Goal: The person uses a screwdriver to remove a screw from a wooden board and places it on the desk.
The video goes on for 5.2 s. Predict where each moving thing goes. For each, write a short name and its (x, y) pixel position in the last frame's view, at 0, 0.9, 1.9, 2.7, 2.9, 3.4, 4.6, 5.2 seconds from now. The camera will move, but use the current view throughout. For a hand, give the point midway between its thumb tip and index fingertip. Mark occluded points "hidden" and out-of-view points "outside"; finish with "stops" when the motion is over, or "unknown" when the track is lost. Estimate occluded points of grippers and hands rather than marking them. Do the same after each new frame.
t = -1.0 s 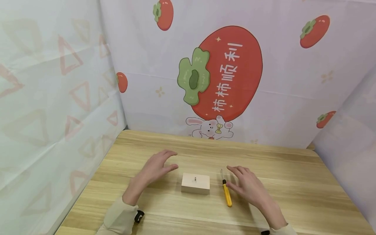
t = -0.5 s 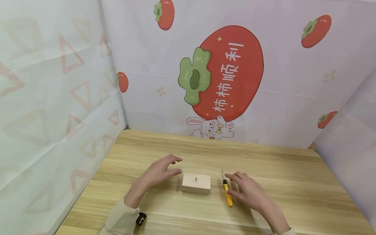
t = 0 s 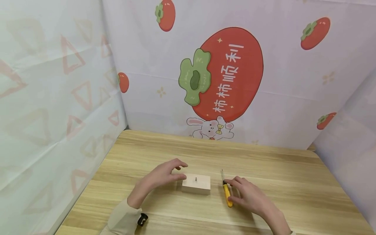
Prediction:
yellow-handled screwdriver: (226, 188) (225, 187) (225, 187) (224, 180) (221, 178) (212, 174) (197, 168) (198, 169)
left hand: (187, 173) (189, 181) (188, 182) unknown
right hand: (227, 192) (224, 196) (224, 201) (222, 183) (219, 178) (215, 170) (197, 163) (197, 165)

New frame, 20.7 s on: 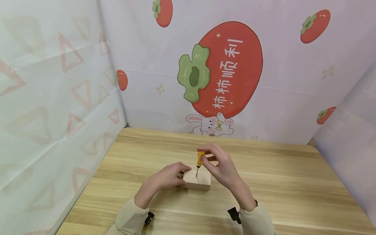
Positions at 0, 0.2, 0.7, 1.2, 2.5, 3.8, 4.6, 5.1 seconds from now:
yellow-handled screwdriver: (199, 163) (199, 163) (198, 164) (198, 163) (197, 163) (197, 162) (214, 160) (227, 163)
right hand: (198, 156) (196, 157) (195, 159) (198, 158) (194, 159) (197, 158) (216, 159) (229, 163)

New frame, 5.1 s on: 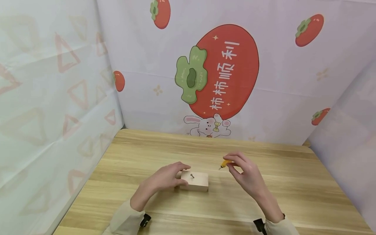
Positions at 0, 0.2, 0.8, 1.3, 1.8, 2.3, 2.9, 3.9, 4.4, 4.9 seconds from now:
yellow-handled screwdriver: (225, 164) (227, 165) (232, 169) (234, 172) (235, 176) (232, 179) stops
small metal screw: (192, 176) (192, 176) (192, 176) (193, 176) (193, 177) (193, 175) (190, 173) (185, 169) (180, 166) (175, 169)
left hand: (189, 177) (191, 175) (194, 175) (193, 177) (194, 178) (195, 178) (193, 177) (188, 171) (182, 168) (177, 171)
right hand: (227, 164) (229, 165) (234, 171) (238, 177) (236, 185) (233, 192) (233, 196) stops

